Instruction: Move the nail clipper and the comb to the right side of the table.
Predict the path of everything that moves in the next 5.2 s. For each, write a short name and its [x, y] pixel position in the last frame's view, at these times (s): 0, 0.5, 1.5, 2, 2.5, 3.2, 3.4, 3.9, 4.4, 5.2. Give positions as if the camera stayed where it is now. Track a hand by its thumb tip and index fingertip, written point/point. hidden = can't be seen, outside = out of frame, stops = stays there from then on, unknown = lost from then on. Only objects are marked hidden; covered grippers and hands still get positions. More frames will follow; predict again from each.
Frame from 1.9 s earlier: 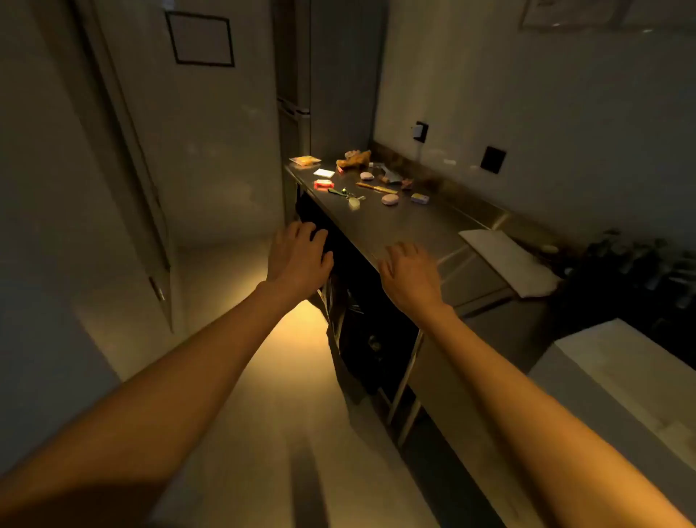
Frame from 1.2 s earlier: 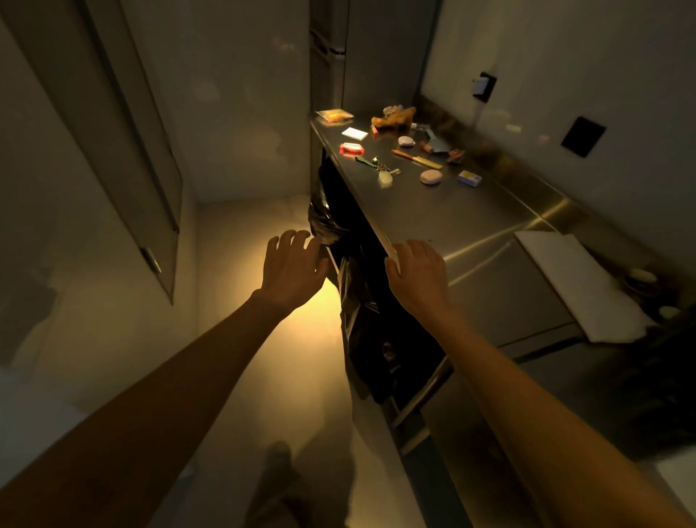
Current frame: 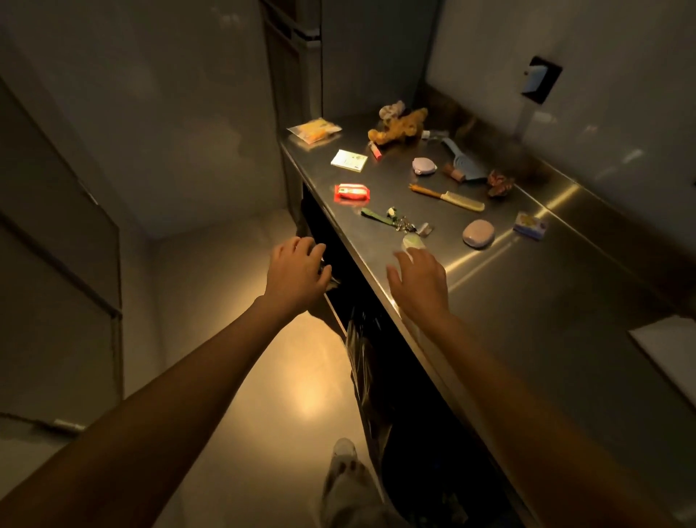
red packaged nail clipper: [351, 193] [351, 193] [365, 195] [363, 200] [386, 219] [433, 267] [457, 296] [534, 378] [615, 467] outside
keychain with green strap and charms: [399, 224] [399, 224] [391, 227] [393, 235] [408, 246] [454, 306] [478, 335] [555, 427] [637, 519] outside
left hand: [330, 265]/[323, 247] [353, 213]/[348, 202] [363, 200]/[370, 196] [365, 200]/[371, 197] [384, 220]/[393, 216] [431, 270]/[440, 266] [453, 299]/[464, 292] [529, 381]/[539, 377] [611, 473]/[619, 466] outside/[674, 516]
right hand: [393, 264]/[396, 254] [399, 215]/[402, 211] [391, 213]/[405, 216] [396, 225]/[413, 226] [415, 241]/[428, 235] [460, 301]/[481, 303] [487, 332]/[506, 337] [571, 432]/[596, 439] outside outside

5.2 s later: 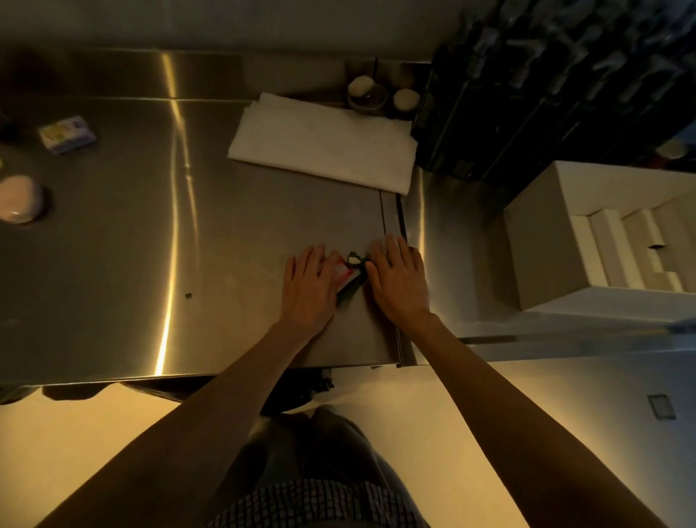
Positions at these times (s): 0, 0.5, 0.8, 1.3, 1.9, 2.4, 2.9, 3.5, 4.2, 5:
red packaged nail clipper: [341, 272] [322, 280] stops
keychain with green strap and charms: [361, 268] [399, 265] stops
yellow comb with brown handle: outside outside outside outside outside outside outside outside [31, 201] [185, 239]
pink oval soap box: [17, 199] [17, 199] [17, 199] [17, 199] [17, 199] [17, 199] [10, 189] [26, 191] [89, 221] [231, 266]
left hand: [333, 278]/[331, 259] [235, 257]/[227, 232] [122, 291]/[114, 273] outside outside outside outside outside outside/[18, 203] [158, 257]/[171, 240]
right hand: [370, 264]/[376, 241] [276, 237]/[281, 224] [188, 256]/[197, 244] [65, 258]/[85, 247] [7, 220]/[23, 203] outside outside/[11, 190] [8, 204]/[21, 182] [61, 230]/[92, 219] [208, 274]/[229, 259]

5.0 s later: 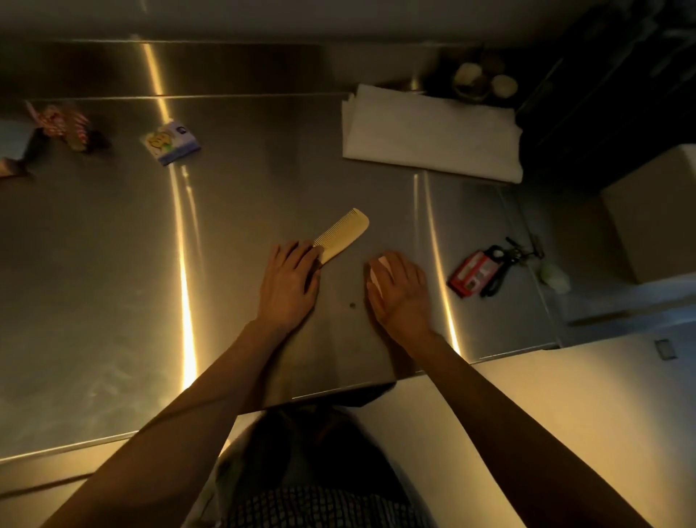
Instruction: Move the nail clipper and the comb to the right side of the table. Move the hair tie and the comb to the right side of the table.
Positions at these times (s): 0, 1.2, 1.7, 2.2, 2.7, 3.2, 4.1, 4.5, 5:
yellow comb with brown handle: [326, 247] [442, 232] [452, 235] [468, 229] stops
pink oval soap box: [384, 271] [481, 240] [486, 238] [499, 243] stops
red checkered hair tie: [64, 125] [64, 125] [64, 125] [64, 125] [64, 125] [64, 125] [76, 119] [92, 125] [122, 152]
small purple cartoon box: [171, 143] [171, 143] [171, 143] [171, 143] [171, 143] [171, 143] [159, 148] [168, 153] [192, 164]
left hand: [318, 270]/[315, 250] [445, 250]/[435, 236] [461, 254]/[447, 242] [405, 227]/[389, 207] [272, 268]/[244, 257] [147, 203]/[131, 192] [86, 119]/[63, 98] [97, 117]/[71, 105] [133, 148]/[106, 129]
right hand: [371, 282]/[378, 264] [477, 242]/[480, 229] [484, 241]/[482, 228] [435, 201]/[425, 187] [317, 227]/[307, 214] [182, 187]/[188, 177] [127, 139]/[142, 124] [143, 149]/[158, 141] [172, 161]/[181, 151]

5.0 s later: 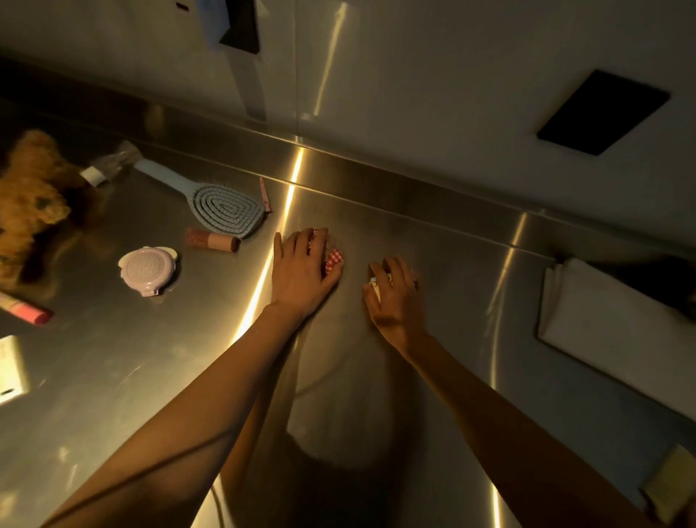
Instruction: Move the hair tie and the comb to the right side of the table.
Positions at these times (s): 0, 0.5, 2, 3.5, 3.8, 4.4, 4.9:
red checkered hair tie: [326, 257] [373, 336] [585, 496] hidden hidden hidden hidden
small purple cartoon box: [380, 285] [427, 347] [636, 511] [671, 515] stops
left hand: [341, 262]/[322, 232] [392, 347]/[372, 309] outside/[606, 479] [439, 500]/[395, 457] [318, 382]/[287, 341] [218, 242]/[206, 211] [236, 206]/[230, 179]
right hand: [371, 286]/[376, 270] [421, 352]/[423, 331] outside/[631, 483] [496, 470]/[476, 437] [381, 364]/[370, 337] [258, 244]/[267, 217] [252, 198]/[258, 184]

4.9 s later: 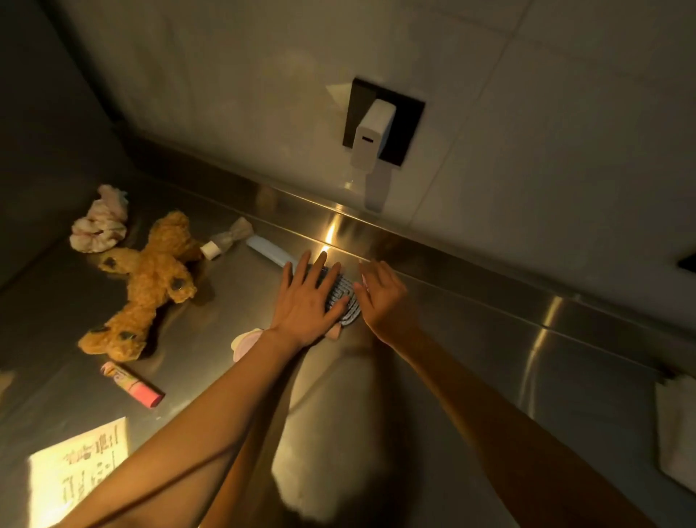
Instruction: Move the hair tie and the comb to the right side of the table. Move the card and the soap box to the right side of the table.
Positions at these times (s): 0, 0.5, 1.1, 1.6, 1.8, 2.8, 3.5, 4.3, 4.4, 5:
blue hairbrush: [329, 287] [330, 292] [339, 315] [379, 368] [406, 397] outside outside outside stops
brown lipstick tube: [332, 332] [337, 350] [343, 371] [389, 444] [421, 488] outside outside outside stops
left hand: [348, 295]/[336, 263] [346, 295]/[337, 273] [355, 324]/[352, 303] [404, 393]/[400, 366] [437, 430]/[429, 400] outside outside outside outside [254, 518]/[239, 485]
right hand: [358, 284]/[362, 269] [351, 286]/[350, 275] [367, 324]/[363, 304] [414, 390]/[414, 367] [448, 429]/[447, 403] outside outside outside outside [321, 512]/[317, 465]

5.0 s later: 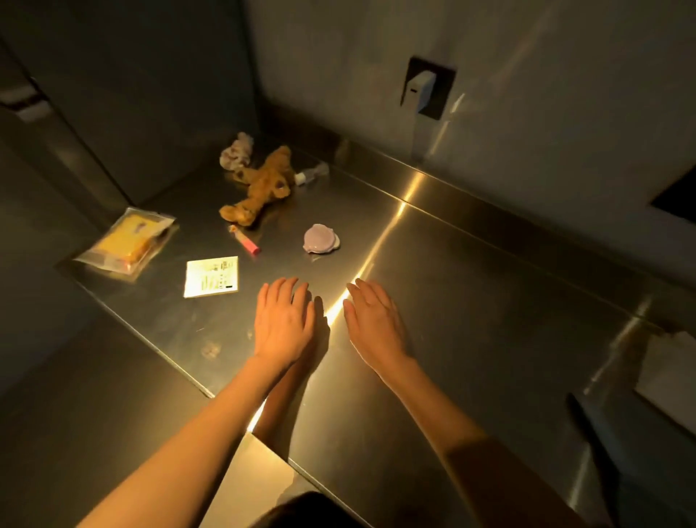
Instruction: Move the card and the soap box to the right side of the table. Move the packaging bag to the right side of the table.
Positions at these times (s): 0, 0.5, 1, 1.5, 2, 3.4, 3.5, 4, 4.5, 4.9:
white printed card packet: [211, 277] [211, 277] [213, 275] [239, 281] [329, 318] [568, 506] [580, 516] outside stops
round lilac compact case: [320, 238] [320, 238] [322, 252] [325, 267] [402, 344] outside outside outside outside outside
left hand: [308, 302]/[301, 292] [240, 277]/[231, 266] [237, 271]/[231, 261] [263, 281]/[258, 269] [351, 330]/[349, 311] outside/[592, 517] outside outside/[584, 501] [444, 384]/[426, 357] [315, 301]/[308, 288]
right hand: [350, 299]/[351, 285] [299, 272]/[305, 249] [295, 248]/[300, 227] [311, 273]/[320, 256] [382, 350]/[395, 331] outside outside outside [510, 413]/[505, 392] [356, 312]/[363, 297]

